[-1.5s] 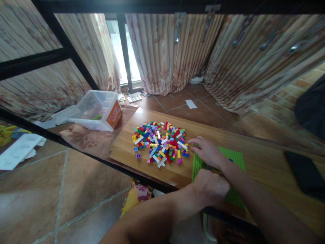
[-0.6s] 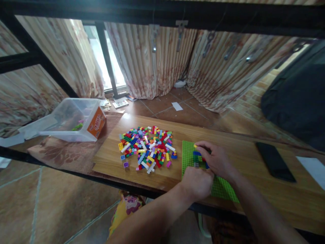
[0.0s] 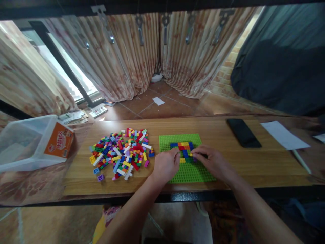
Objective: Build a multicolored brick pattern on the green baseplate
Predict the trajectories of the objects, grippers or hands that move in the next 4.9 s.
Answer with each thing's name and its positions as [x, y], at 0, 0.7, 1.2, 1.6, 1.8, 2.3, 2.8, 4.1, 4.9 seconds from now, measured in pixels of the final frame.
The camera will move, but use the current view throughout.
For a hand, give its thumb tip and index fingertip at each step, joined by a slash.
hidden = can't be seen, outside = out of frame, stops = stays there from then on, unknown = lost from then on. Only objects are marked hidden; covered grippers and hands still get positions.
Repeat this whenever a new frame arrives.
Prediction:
dark green brick: hidden hidden hidden hidden hidden hidden hidden [193, 141] [181, 153]
left hand: [178, 154]/[178, 156] [178, 155]/[178, 154] [178, 155]/[179, 154] [178, 156]/[178, 155] [180, 157]/[182, 156] [186, 161]/[188, 159] [191, 163]/[190, 162] [170, 149]/[172, 144] [171, 152]/[173, 148]
right hand: [192, 154]/[189, 156] [190, 154]/[189, 157] [191, 155]/[189, 157] [191, 156]/[191, 156] [192, 155]/[193, 154] [192, 155]/[192, 155] [192, 155]/[191, 155] [190, 143]/[189, 138] [183, 155]/[178, 151]

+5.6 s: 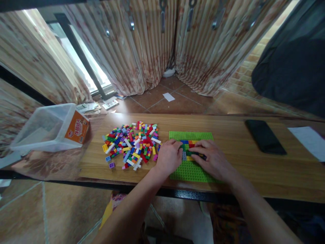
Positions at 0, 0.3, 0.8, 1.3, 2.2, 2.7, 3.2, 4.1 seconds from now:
left hand: [181, 149]/[183, 145] [181, 149]/[183, 146] [181, 149]/[183, 146] [186, 156]/[189, 151] [185, 155]/[189, 152] [184, 151]/[186, 151] [184, 152]/[187, 152] [149, 138]/[157, 136]
right hand: [192, 155]/[189, 151] [193, 155]/[189, 153] [192, 155]/[189, 155] [193, 154]/[190, 154] [194, 153]/[190, 155] [196, 151]/[194, 152] [195, 152]/[194, 153] [199, 144]/[199, 145]

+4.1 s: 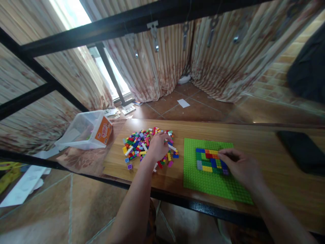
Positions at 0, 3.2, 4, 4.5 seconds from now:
lime green brick: hidden [129, 135] [208, 149] [203, 151]
left hand: [165, 143]/[173, 142] [129, 138]/[132, 134] [210, 150]/[205, 151] [207, 154]/[202, 154]

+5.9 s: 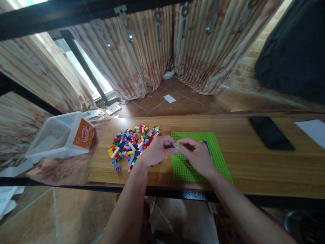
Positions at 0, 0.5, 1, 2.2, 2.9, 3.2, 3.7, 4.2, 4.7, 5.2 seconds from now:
lime green brick: [177, 144] [210, 129] [204, 142] [206, 139] [164, 166] stops
tiny pale yellow brick: hidden hidden hidden [166, 158] [166, 158] [166, 158] [166, 158] [194, 141] [190, 150] [189, 150]
left hand: [182, 151]/[176, 149] [183, 143]/[179, 143] [181, 147]/[185, 144] [175, 141]/[174, 148] [156, 145]/[153, 152] [155, 146]/[154, 152] [156, 146]/[155, 150] [156, 142]/[156, 149] [178, 151]/[181, 154] [180, 151]/[183, 153]
right hand: [176, 147]/[176, 145] [208, 133]/[207, 130] [200, 146]/[199, 143] [207, 142]/[206, 139] [164, 169]/[163, 165] [169, 159]/[167, 158] [167, 159]/[166, 160] [194, 143]/[193, 141] [192, 151]/[189, 151] [190, 151]/[188, 152]

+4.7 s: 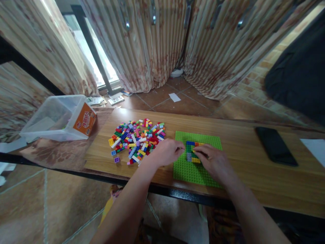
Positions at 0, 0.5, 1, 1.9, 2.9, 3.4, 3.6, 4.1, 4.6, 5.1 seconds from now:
tiny pale brick: hidden hidden hidden hidden hidden [164, 154] [164, 154] [192, 148] [193, 152] [193, 152]
left hand: [182, 150]/[183, 154] [183, 151]/[186, 153] [183, 150]/[185, 153] [182, 150]/[183, 153] [169, 137]/[174, 140] [164, 135]/[168, 139] [164, 136]/[167, 139] [166, 138]/[171, 141] stops
right hand: [195, 152]/[191, 152] [194, 152]/[190, 153] [195, 151]/[190, 151] [194, 151]/[195, 153] [199, 144]/[197, 146] [167, 156]/[163, 153] [164, 156]/[162, 154] [193, 149]/[191, 150] [195, 153]/[193, 154] [194, 153]/[193, 153]

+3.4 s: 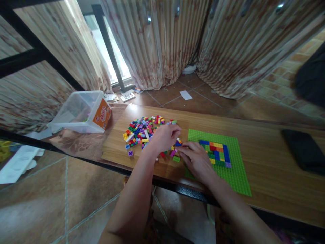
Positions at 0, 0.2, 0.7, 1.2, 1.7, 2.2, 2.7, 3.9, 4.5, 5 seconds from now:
tiny pale brick: [176, 150] [176, 151] [207, 147] [207, 151] [207, 152] [209, 151] [208, 152] hidden hidden hidden
left hand: [178, 132]/[181, 136] [177, 133]/[180, 136] [179, 135]/[183, 139] [180, 135]/[183, 140] [179, 136]/[183, 139] [179, 136]/[181, 141] [179, 136]/[181, 142] [178, 130]/[182, 132] [122, 102]/[128, 102] unknown
right hand: [180, 153]/[175, 150] [176, 153]/[174, 151] [208, 148]/[205, 149] [209, 152]/[206, 153] [208, 152]/[206, 152] [210, 150]/[209, 149] [209, 150]/[208, 150] [223, 145]/[220, 145] [195, 158]/[194, 156] [133, 160]/[130, 159]

